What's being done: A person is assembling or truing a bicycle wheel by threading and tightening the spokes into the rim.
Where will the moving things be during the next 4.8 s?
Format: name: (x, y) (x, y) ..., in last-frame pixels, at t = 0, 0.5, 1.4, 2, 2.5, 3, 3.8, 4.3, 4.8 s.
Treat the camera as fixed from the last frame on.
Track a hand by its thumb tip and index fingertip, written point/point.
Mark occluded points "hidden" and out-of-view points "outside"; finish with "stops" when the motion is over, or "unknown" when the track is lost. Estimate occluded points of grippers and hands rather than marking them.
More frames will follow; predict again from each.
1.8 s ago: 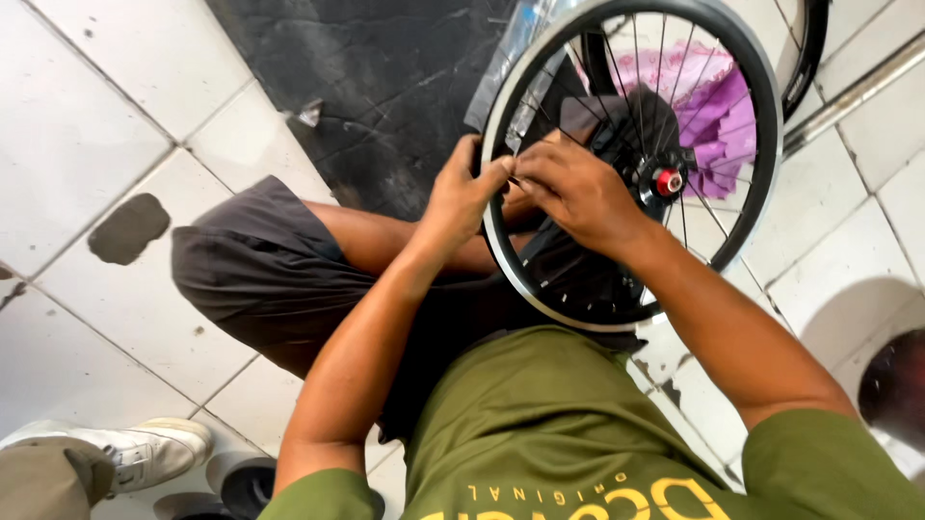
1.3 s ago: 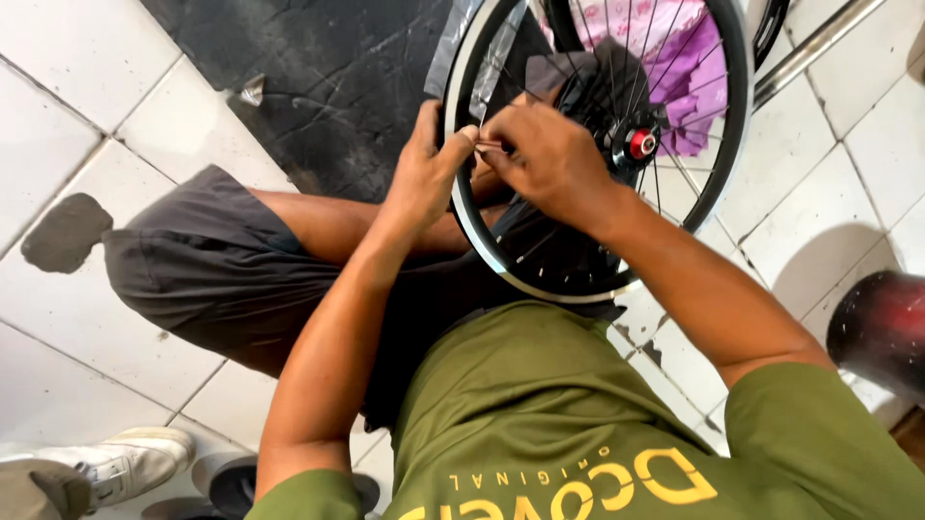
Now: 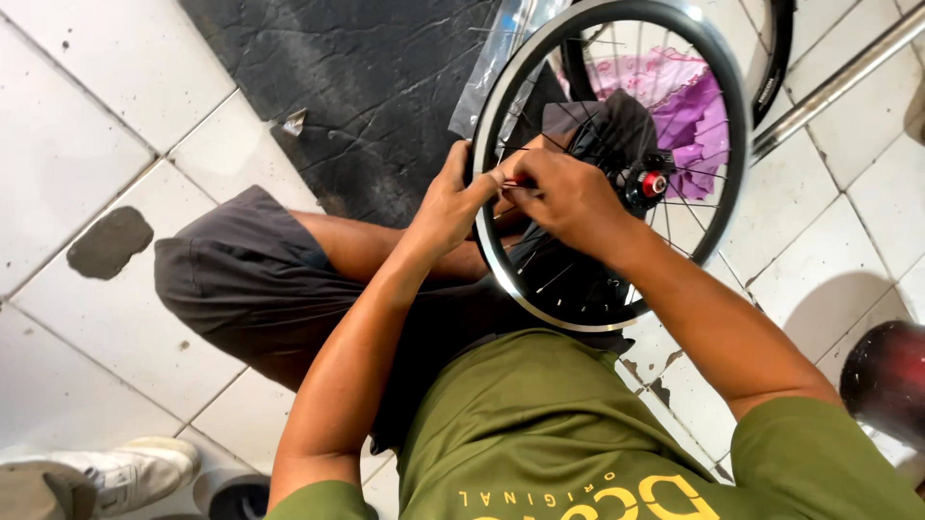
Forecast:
small red spoke wrench: (516, 183) (512, 191) (530, 198) (502, 179) (506, 180) (509, 180) (510, 190) (511, 185) (507, 194)
left hand: (496, 173)/(489, 166) (496, 183)/(486, 165) (484, 152)/(483, 149) (484, 157)/(484, 155) (490, 173)/(482, 163) (491, 173)/(484, 167) (491, 180)/(483, 169) (492, 169)/(485, 170) (488, 177)/(477, 172)
right hand: (508, 192)/(513, 174) (500, 209)/(503, 167) (529, 209)/(534, 205) (496, 185)/(486, 170) (499, 198)/(498, 159) (502, 188)/(505, 173) (498, 208)/(501, 170) (505, 193)/(511, 178) (499, 204)/(503, 187)

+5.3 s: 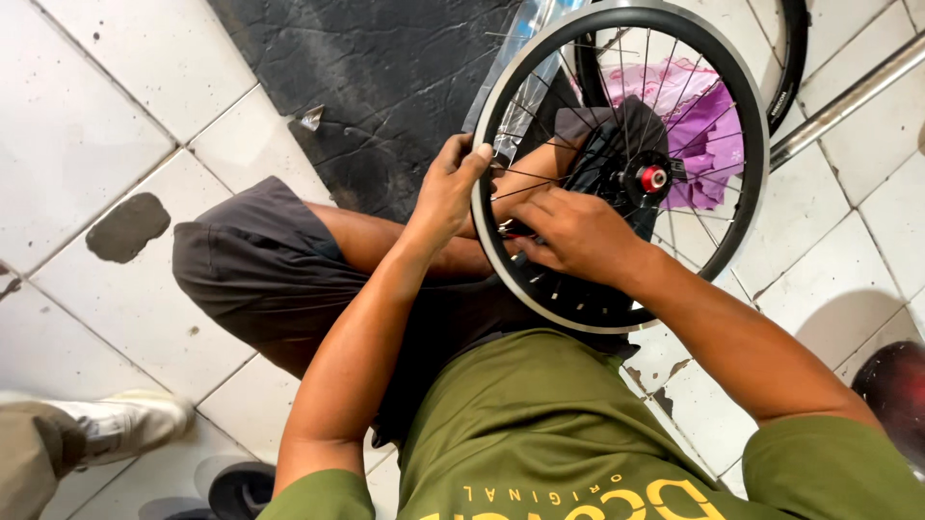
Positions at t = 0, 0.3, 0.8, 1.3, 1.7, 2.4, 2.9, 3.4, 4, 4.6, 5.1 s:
small red spoke wrench: (517, 237) (526, 229) (518, 171) (519, 175) (523, 180) (523, 183) (527, 180) (527, 193) stops
left hand: (489, 147)/(491, 143) (495, 149)/(494, 141) (495, 153)/(494, 142) (506, 159)/(495, 154) (509, 170)/(498, 184) (520, 177)/(506, 185) (515, 175)/(507, 186) (508, 184)/(502, 192) (512, 180)/(501, 196) (499, 159)/(501, 186) (500, 160)/(500, 190)
right hand: (510, 242)/(512, 215) (518, 236)/(519, 212) (510, 181)/(507, 159) (511, 186)/(522, 159) (513, 185)/(517, 164) (516, 190)/(521, 175) (529, 191)/(524, 168) (520, 201)/(513, 187) (521, 201)/(520, 193) stops

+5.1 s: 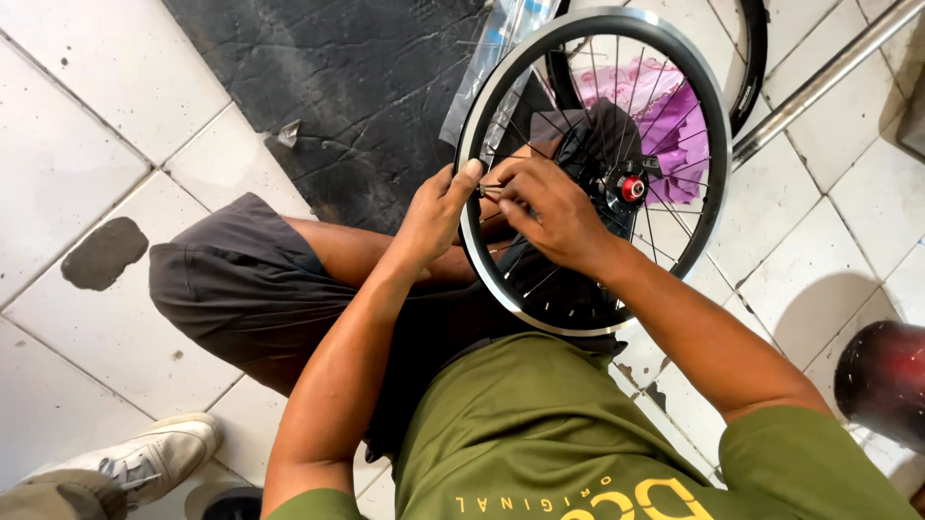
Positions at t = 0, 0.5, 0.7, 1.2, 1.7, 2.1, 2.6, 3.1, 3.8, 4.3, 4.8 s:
small red spoke wrench: (494, 192) (498, 202) (495, 253) (489, 205) (498, 210) stops
left hand: (473, 164)/(476, 194) (484, 162)/(479, 166) (472, 154)/(472, 154) (473, 159)/(471, 162) (472, 157)/(469, 157) (483, 166)/(475, 172) (477, 166)/(469, 177) stops
right hand: (494, 200)/(494, 195) (491, 211)/(497, 187) (492, 250)/(499, 243) (488, 209)/(485, 196) (493, 219)/(484, 202) (491, 229)/(498, 195) (484, 231)/(485, 198) (486, 230)/(493, 197) (499, 219)/(487, 191) (494, 224)/(493, 208) (496, 216)/(492, 205)

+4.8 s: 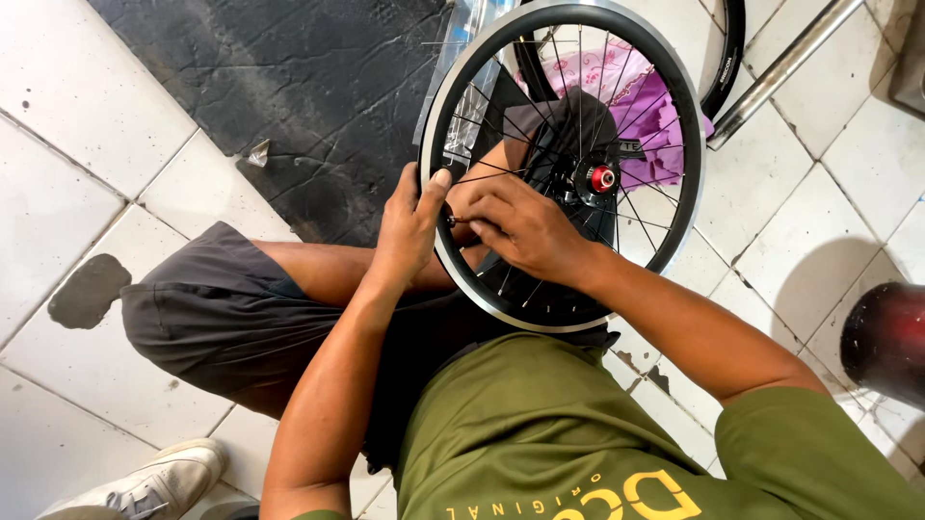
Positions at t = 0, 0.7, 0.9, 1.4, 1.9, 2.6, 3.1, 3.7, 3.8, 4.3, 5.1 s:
small red spoke wrench: (465, 221) (469, 218) (463, 219) (466, 248) (468, 184) (462, 194) (473, 197) (464, 195) (470, 201) (472, 193) (470, 194)
left hand: (441, 173)/(440, 189) (442, 176)/(441, 186) (438, 175)/(439, 189) (435, 165)/(435, 170) (438, 170)/(443, 171) (438, 172)/(438, 168) (449, 188)/(442, 170) (442, 184)/(436, 173) (446, 190)/(437, 173) (448, 188)/(441, 177) (448, 187)/(442, 179)
right hand: (467, 225)/(461, 214) (472, 229)/(462, 210) (473, 226)/(461, 200) (467, 257)/(475, 248) (476, 190)/(467, 182) (465, 204)/(452, 198) (460, 210)/(461, 176) (466, 197)/(463, 188) (458, 210)/(459, 179) (468, 207)/(466, 182) (463, 201)/(465, 184)

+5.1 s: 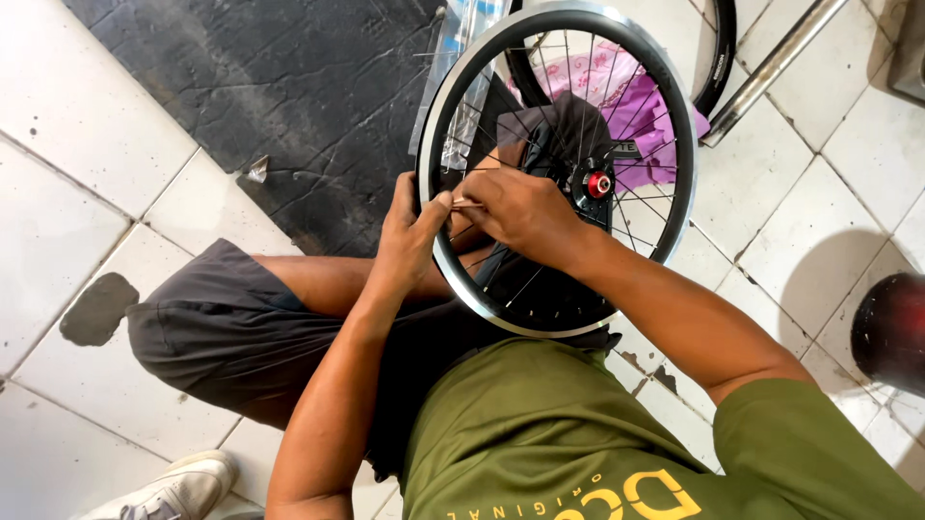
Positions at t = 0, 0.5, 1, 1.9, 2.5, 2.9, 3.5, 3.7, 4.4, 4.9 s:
small red spoke wrench: (467, 204) (468, 212) (467, 210) (469, 205) (462, 227) (501, 214) (457, 199) (454, 197) (464, 207) (460, 199)
left hand: (444, 198)/(438, 190) (446, 202)/(437, 189) (447, 206)/(438, 183) (453, 208)/(442, 184) (443, 193)/(438, 195) (419, 174)/(419, 155) (426, 182)/(421, 153) (424, 183)/(419, 154) (441, 195)/(424, 175) (439, 193)/(426, 178)
right hand: (460, 211)/(461, 194) (452, 224)/(454, 197) (455, 220)/(457, 189) (467, 225)/(469, 199) (453, 245)/(459, 215) (483, 235)/(485, 192) (453, 208)/(447, 188) (456, 200)/(445, 195) (459, 206)/(453, 191) (464, 203)/(454, 184)

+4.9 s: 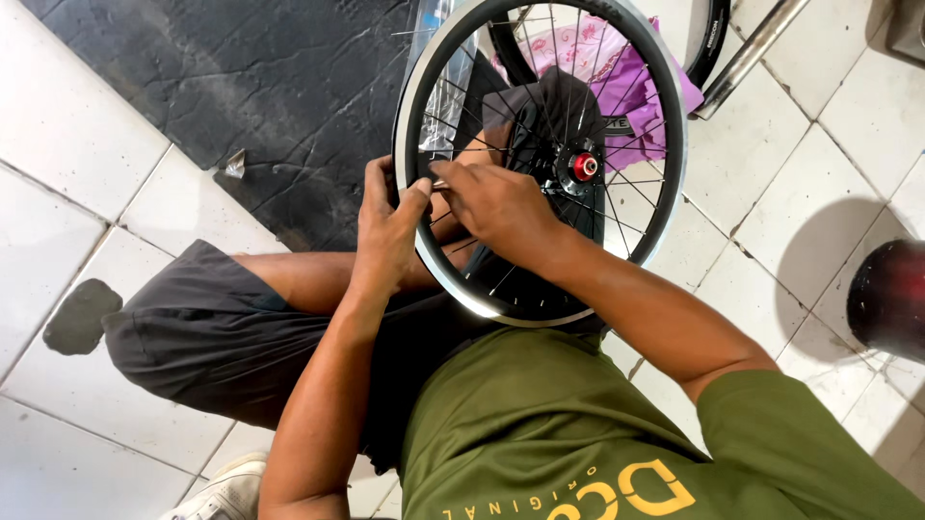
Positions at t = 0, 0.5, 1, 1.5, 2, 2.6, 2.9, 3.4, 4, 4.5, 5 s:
left hand: (422, 181)/(407, 165) (427, 181)/(414, 163) (430, 187)/(417, 162) (429, 187)/(415, 164) (425, 184)/(413, 162) (423, 180)/(411, 160) (430, 188)/(410, 160) (426, 185)/(413, 163) (402, 174)/(407, 164) stops
right hand: (448, 190)/(437, 170) (565, 195)/(562, 137) (568, 199)/(583, 139) (567, 196)/(583, 137) (557, 185)/(580, 133) (445, 203)/(446, 188) (450, 204)/(444, 172) (442, 209)/(440, 176) (437, 214)/(435, 175) (447, 203)/(433, 167) (445, 202)/(433, 166)

